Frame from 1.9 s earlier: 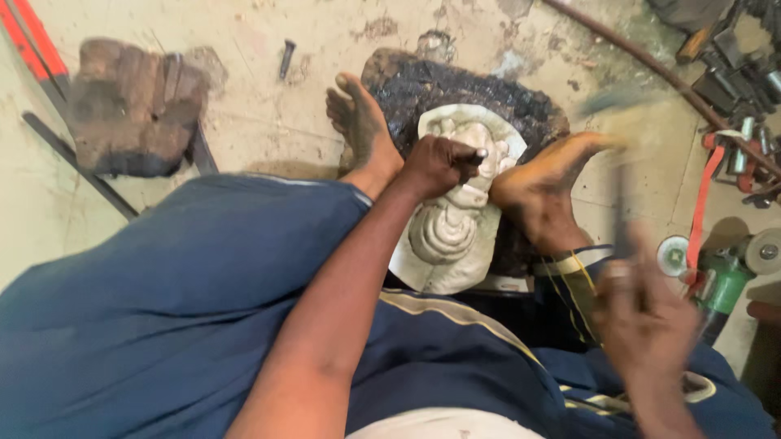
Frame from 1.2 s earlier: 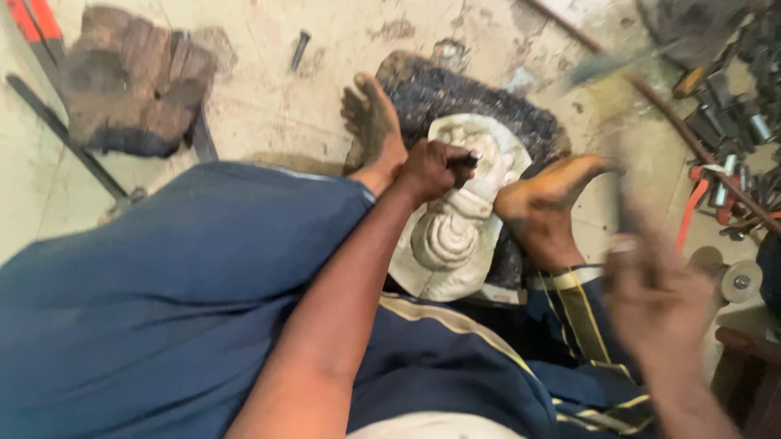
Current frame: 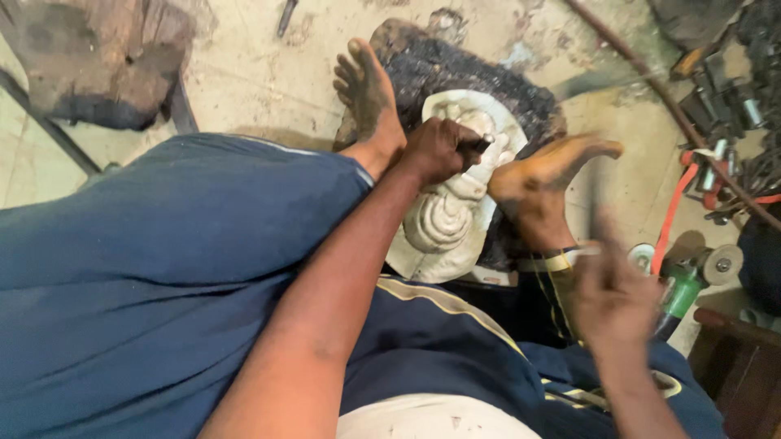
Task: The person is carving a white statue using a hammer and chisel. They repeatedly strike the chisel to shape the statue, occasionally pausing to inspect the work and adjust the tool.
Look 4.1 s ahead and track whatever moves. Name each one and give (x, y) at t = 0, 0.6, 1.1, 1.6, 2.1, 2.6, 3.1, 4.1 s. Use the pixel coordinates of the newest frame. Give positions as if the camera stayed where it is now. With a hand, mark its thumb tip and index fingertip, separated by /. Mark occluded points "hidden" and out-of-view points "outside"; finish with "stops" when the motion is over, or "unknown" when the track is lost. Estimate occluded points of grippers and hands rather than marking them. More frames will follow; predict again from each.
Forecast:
wooden-handled hammer: (596, 180) (580, 255) (656, 279) (583, 228) (565, 233) (662, 250) (611, 221) (609, 234)
small steel chisel: (478, 144) (430, 117) hidden hidden hidden hidden (456, 83) (485, 156)
left hand: (476, 163)/(476, 151) (450, 116)/(430, 106) (468, 254)/(487, 240) (470, 235)/(489, 220) (479, 202)/(488, 189) (467, 195)/(478, 189) (465, 98)/(462, 86) (482, 169)/(483, 162)
right hand: (575, 252)/(583, 215) (550, 312)/(558, 293) (615, 332)/(625, 304) (567, 293)/(579, 265) (552, 306)/(572, 268) (635, 328)/(655, 291) (587, 277)/(589, 249) (601, 268)/(628, 243)

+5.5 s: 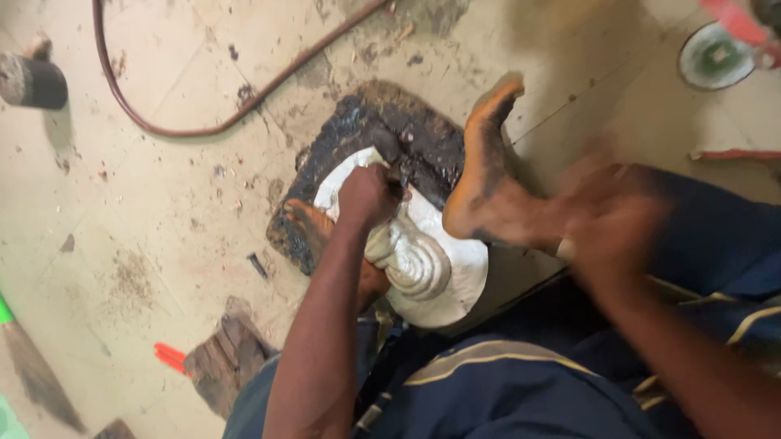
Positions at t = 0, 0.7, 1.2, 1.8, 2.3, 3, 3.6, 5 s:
wooden-handled hammer: (596, 156) (612, 147) (479, 194) (477, 175) (491, 186) (473, 195) (590, 58) (424, 88)
left hand: (406, 197)/(392, 189) (407, 197)/(396, 189) (399, 188)/(394, 184) (406, 199)/(401, 194) (413, 195)/(403, 189) (415, 193)/(407, 187) (413, 193)/(405, 190) (401, 199)/(401, 189)
right hand: (556, 193)/(552, 190) (544, 214)/(546, 209) (521, 228)/(513, 195) (514, 203)/(513, 189) (541, 206)/(531, 186) (535, 199)/(525, 166) (560, 190)/(575, 179) (489, 194)/(468, 140)

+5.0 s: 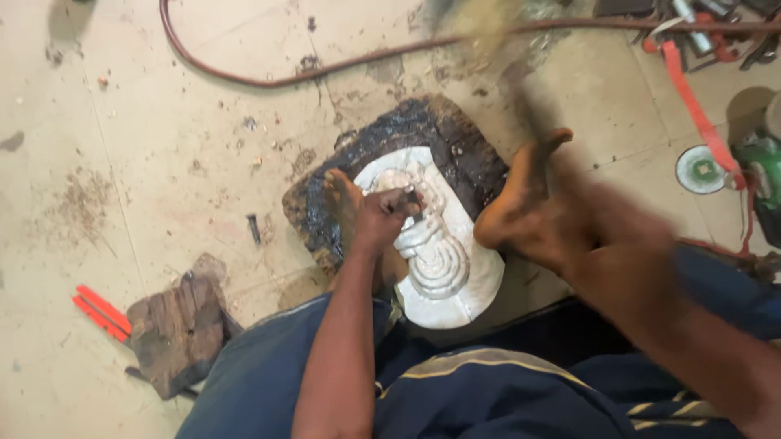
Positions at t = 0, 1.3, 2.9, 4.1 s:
wooden-handled hammer: (532, 112) (461, 181) (498, 188) hidden
small steel chisel: (409, 196) (408, 190) (189, 297) hidden
white relief statue: (425, 237) (425, 237) (425, 237) (380, 236)
left hand: (413, 210)/(416, 202) (418, 200)/(411, 202) (188, 299)/(181, 288) (327, 301)/(329, 296)
right hand: (548, 211)/(553, 162) (526, 240)/(514, 203) (517, 239)/(517, 215) (684, 153)/(705, 145)

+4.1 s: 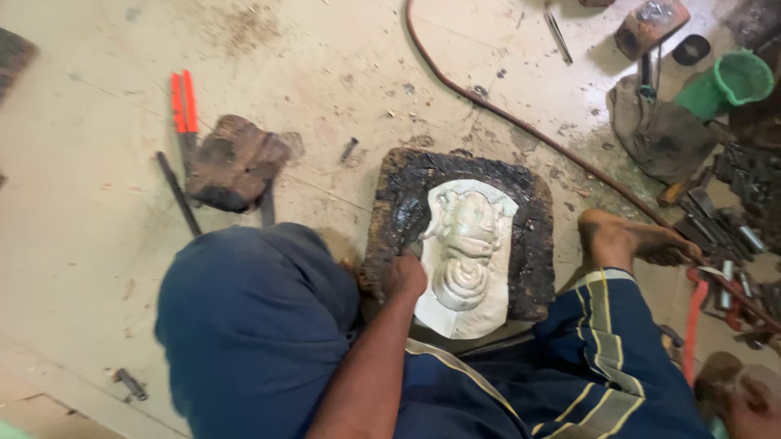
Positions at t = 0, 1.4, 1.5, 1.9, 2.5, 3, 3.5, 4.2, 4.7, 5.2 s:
white relief statue: (465, 254) (506, 195) (506, 199) (492, 246) (506, 240) (521, 235) (509, 251) (506, 268) (495, 270) (556, 281)
square black pitch-covered wooden block: (461, 234) (461, 234) (461, 234) (461, 234) (461, 234) (461, 234) (485, 241) (492, 262) (477, 258) (543, 259)
left hand: (416, 263)/(411, 261) (445, 190)/(442, 199) (444, 199)/(441, 204) (446, 259)/(421, 238) (511, 259)/(495, 218) (513, 239)/(510, 214) (437, 182)/(435, 163) (416, 202)/(413, 179) (370, 225)/(362, 210) unknown
right hand: (764, 352)/(775, 359) (576, 213)/(583, 198) (576, 217)/(584, 202) (528, 301)/(560, 282) (504, 296)/(534, 266) (510, 286)/(530, 260) (568, 297)/(585, 307) (584, 293)/(595, 291) (558, 272)/(578, 257) (737, 325)/(733, 315)

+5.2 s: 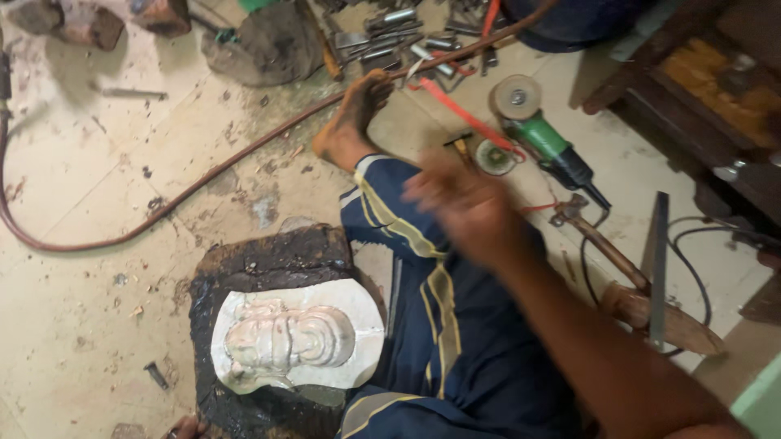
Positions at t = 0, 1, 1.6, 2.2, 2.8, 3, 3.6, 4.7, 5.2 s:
wooden-handled hammer: (464, 151) hidden (381, 259) (406, 249) (371, 299) (423, 234) (428, 284) (386, 306) (429, 229)
small steel chisel: hidden (226, 327) (315, 297) (323, 302) (320, 298) (320, 299) (284, 290) (326, 299) (324, 300)
right hand: (430, 196)/(424, 187) (430, 154)/(438, 149) (402, 311)/(405, 301) (419, 307)/(415, 280) (409, 329)/(407, 306) (428, 288)/(424, 259) (459, 331)/(455, 300) (458, 310)/(449, 294) (438, 274)/(434, 277)

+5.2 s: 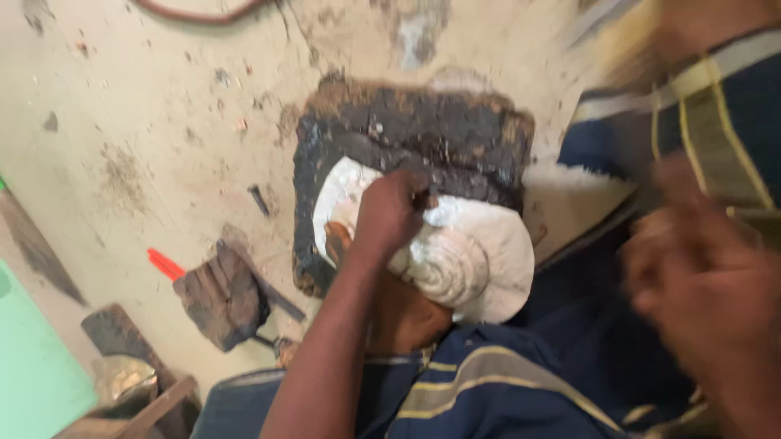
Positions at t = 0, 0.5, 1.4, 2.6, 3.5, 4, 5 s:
wooden-handled hammer: (637, 132) (580, 163) (500, 206) (663, 148) (545, 201) (516, 202) (709, 142)
right hand: (633, 226)/(617, 221) (589, 262)/(586, 235) (565, 264)/(553, 220) (595, 249)/(590, 210) (580, 270)/(577, 220) (583, 267)/(573, 217) (673, 219)/(703, 157)

